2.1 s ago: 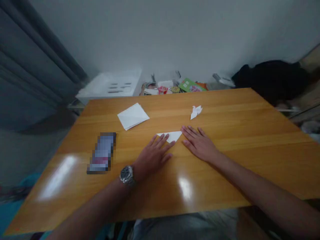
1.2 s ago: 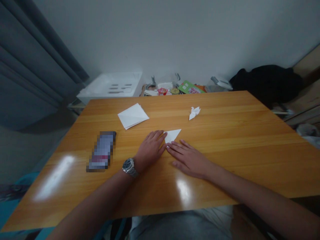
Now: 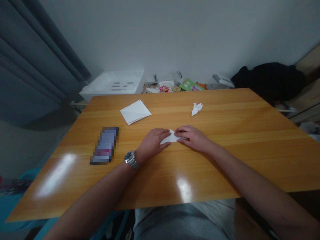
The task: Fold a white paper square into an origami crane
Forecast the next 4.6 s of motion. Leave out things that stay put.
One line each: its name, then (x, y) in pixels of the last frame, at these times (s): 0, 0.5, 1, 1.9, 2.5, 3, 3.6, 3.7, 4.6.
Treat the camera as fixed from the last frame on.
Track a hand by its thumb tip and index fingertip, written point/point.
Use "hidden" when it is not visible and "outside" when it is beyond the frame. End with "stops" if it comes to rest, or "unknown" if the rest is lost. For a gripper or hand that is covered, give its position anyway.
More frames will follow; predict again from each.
left hand: (170, 143)/(172, 135) (171, 142)/(173, 136) (171, 142)/(173, 137) (171, 139)/(170, 137) (167, 134)/(168, 134) (169, 135)/(169, 135) (165, 131)/(166, 134) (166, 132)/(166, 134) (165, 134)/(169, 135)

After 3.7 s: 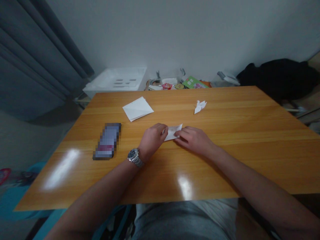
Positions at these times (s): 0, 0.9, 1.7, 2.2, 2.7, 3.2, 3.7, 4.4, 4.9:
partly folded white origami paper: (172, 133) (172, 134) (173, 132) (173, 132) (175, 133) (175, 133) (178, 135) (175, 140) (176, 141)
left hand: (167, 129)/(168, 131) (167, 131)/(171, 132) (169, 132)/(174, 132) (168, 132)/(174, 131) (168, 133)/(173, 128) (168, 130)/(174, 129) (170, 135)/(177, 133) (175, 133)/(174, 133) (175, 134)/(173, 135)
right hand: (176, 139)/(176, 137) (180, 135)/(177, 134) (181, 135)/(178, 134) (180, 135)/(179, 135) (183, 134)/(181, 134) (185, 130)/(185, 128) (182, 132)/(179, 128) (178, 138)/(176, 134) (178, 138)/(176, 138)

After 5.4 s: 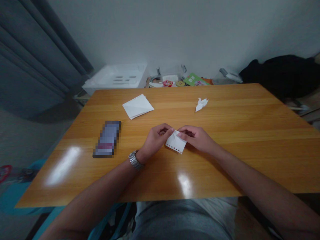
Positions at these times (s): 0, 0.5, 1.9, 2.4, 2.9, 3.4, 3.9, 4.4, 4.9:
left hand: (174, 130)/(173, 134) (176, 132)/(175, 135) (176, 132)/(174, 135) (175, 130)/(172, 134) (173, 129)/(170, 132) (173, 128)/(173, 130) (173, 129)/(171, 132) (179, 138)/(177, 140) (177, 134)/(174, 137)
right hand: (178, 135)/(176, 136) (178, 134)/(177, 137) (179, 135)/(177, 139) (180, 135)/(177, 140) (180, 134)/(178, 140) (180, 133)/(179, 138) (182, 131)/(181, 137) (180, 134)/(180, 136) (183, 128)/(183, 131)

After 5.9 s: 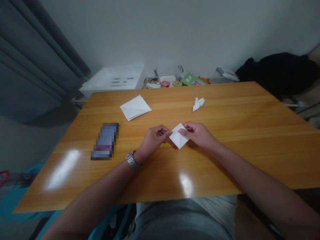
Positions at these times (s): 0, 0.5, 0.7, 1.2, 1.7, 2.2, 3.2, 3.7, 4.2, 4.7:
partly folded white origami paper: (179, 136) (174, 134) (173, 134) (173, 135) (173, 134) (173, 133) (177, 135) stops
left hand: (173, 132)/(170, 136) (169, 130)/(167, 134) (168, 131)/(166, 134) (169, 134)/(170, 131) (171, 146)/(175, 140) (173, 144)/(174, 141) (176, 148)/(182, 140) stops
right hand: (179, 131)/(178, 132) (180, 131)/(177, 124) (179, 135)/(173, 129) (178, 140)/(170, 133) (180, 139)/(171, 132) (183, 135)/(176, 130) (181, 132)/(179, 133) (181, 130)/(182, 133) stops

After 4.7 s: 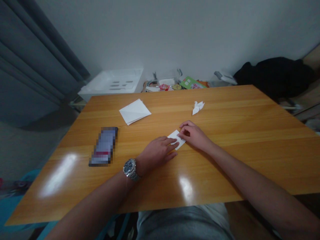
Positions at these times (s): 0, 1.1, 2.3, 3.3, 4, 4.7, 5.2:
right hand: (179, 134)/(183, 137) (179, 134)/(182, 136) (178, 134)/(182, 135) (179, 137)/(180, 127) (180, 131)/(178, 125) stops

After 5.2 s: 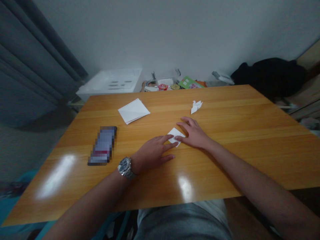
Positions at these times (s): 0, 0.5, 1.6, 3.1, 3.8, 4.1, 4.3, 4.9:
left hand: (174, 157)/(178, 144) (175, 158)/(179, 145) (176, 155)/(180, 142) (168, 144)/(173, 133) (170, 142)/(170, 137) (170, 140)/(168, 140) stops
right hand: (176, 137)/(177, 125) (179, 131)/(178, 125) (179, 131)/(177, 124) (180, 136)/(174, 134) (177, 140)/(172, 139) (176, 143)/(172, 139) (176, 142)/(172, 139) (176, 139)/(172, 139)

